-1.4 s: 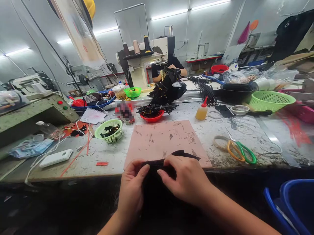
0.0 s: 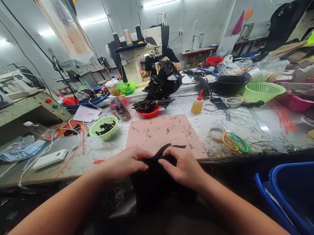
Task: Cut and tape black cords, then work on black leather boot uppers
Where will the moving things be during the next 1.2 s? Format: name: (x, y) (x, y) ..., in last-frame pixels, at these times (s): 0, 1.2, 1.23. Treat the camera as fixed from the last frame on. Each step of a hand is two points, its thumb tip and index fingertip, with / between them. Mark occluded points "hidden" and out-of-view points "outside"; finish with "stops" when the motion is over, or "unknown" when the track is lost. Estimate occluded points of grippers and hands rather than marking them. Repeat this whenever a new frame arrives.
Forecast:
left hand: (144, 170)/(159, 169) (159, 159)/(154, 163) (159, 159)/(154, 163)
right hand: (161, 159)/(163, 160) (166, 152)/(169, 158) (166, 152)/(169, 158)

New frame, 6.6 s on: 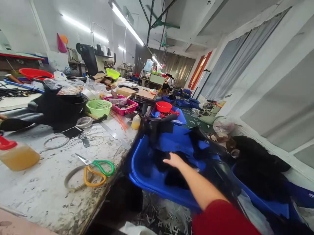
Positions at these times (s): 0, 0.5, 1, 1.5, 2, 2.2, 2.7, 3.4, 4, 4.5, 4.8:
black leather boot upper: (172, 168) (155, 149) hidden hidden hidden hidden hidden hidden hidden hidden hidden
right hand: (165, 160)/(166, 157) (176, 144)/(166, 145) unknown

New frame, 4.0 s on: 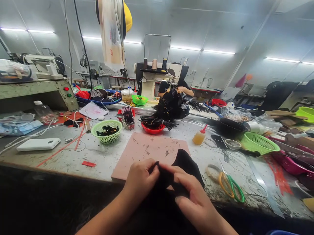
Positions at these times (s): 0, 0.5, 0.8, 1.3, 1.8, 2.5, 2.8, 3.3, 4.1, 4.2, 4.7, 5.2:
black leather boot upper: (166, 193) (165, 194) (162, 198) (153, 201) (149, 198) (156, 206) (159, 206) (158, 208) (160, 209) (160, 209) (160, 209) (164, 205)
left hand: (156, 166)/(155, 176) (156, 167)/(159, 174) (154, 174)/(161, 176) (154, 176)/(164, 174) (164, 171)/(161, 163) (148, 187)/(151, 180) (151, 189)/(155, 181) (150, 193)/(158, 180) (153, 193)/(160, 180) (153, 192)/(160, 179) (153, 188)/(161, 175) (156, 184)/(163, 177)
right hand: (181, 200)/(171, 188) (179, 203)/(177, 200) (175, 202)/(172, 200) (160, 204)/(155, 191) (170, 204)/(166, 214) (153, 184)/(153, 185) (151, 180)/(153, 181) (151, 183)/(153, 183) (153, 181)/(155, 183) (153, 180)/(155, 182) (154, 180)/(158, 176) (164, 177)/(165, 179)

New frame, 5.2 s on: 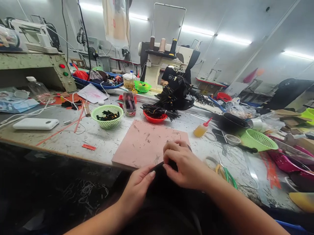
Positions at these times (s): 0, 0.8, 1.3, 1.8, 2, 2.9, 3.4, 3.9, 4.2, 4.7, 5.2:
black leather boot upper: (164, 191) (171, 191) (171, 190) (173, 191) (173, 191) (174, 193) (176, 185) (176, 184) (175, 183) (174, 179) (165, 181)
left hand: (157, 170)/(165, 164) (167, 175)/(172, 171) (166, 174)/(171, 165) (166, 172)/(170, 164) (166, 173)/(169, 166) (170, 171)/(171, 167) (169, 167)/(171, 163) (170, 162)/(172, 161) (169, 160)/(171, 165) (163, 161)/(159, 171) (138, 161)/(137, 169)
right hand: (166, 165)/(167, 167) (175, 166)/(173, 167) (177, 167)/(174, 169) (174, 164)/(173, 168) (172, 165)/(171, 168) (173, 163)/(165, 161) (171, 153)/(169, 151) (168, 154)/(167, 155) (165, 154)/(165, 155) (168, 144)/(166, 145) (187, 149)/(188, 155)

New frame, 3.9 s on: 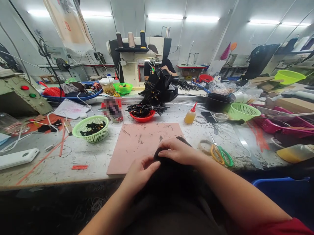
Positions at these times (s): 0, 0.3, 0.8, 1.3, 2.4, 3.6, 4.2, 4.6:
black leather boot upper: (172, 183) (171, 182) (169, 178) (162, 182) (164, 188) (154, 204) (152, 205) (149, 203)
left hand: (161, 163)/(164, 161) (160, 160)/(164, 165) (155, 163)/(154, 174) (130, 171)/(132, 179) (157, 185)/(164, 173) (140, 179)/(144, 168) (139, 181)/(143, 175) (139, 178)/(143, 173)
right hand: (158, 154)/(158, 156) (155, 155)/(156, 157) (157, 144)/(156, 145) (178, 143)/(181, 148) (145, 190)/(151, 190) (143, 183)/(150, 186) (145, 181)/(151, 190) (146, 178)/(149, 184)

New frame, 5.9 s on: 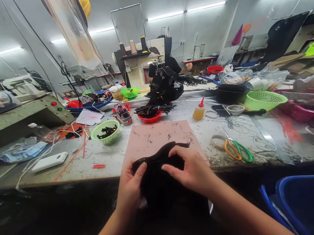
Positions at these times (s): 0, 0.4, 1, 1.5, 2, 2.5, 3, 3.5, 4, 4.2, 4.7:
black leather boot upper: (164, 186) (165, 187) (161, 187) (160, 184) (163, 181) (163, 180) (172, 182) (167, 186) (165, 184) (172, 184) (175, 184)
left hand: (147, 163)/(145, 165) (149, 165)/(144, 166) (154, 173)/(155, 173) (156, 172)/(163, 165) (161, 165)/(162, 167) (162, 165)/(165, 165) (163, 168)/(173, 162) (157, 173)/(154, 178) (163, 170)/(165, 170) (164, 166)/(165, 164) (163, 159)/(168, 160)
right hand: (165, 164)/(169, 160) (165, 159)/(168, 160) (159, 164)/(163, 162) (164, 159)/(168, 162) (169, 156)/(173, 163) (170, 156)/(174, 162) (175, 147)/(173, 144) (171, 167)/(174, 170) (170, 174)/(174, 167) (170, 165)/(176, 165) (166, 160)/(164, 157)

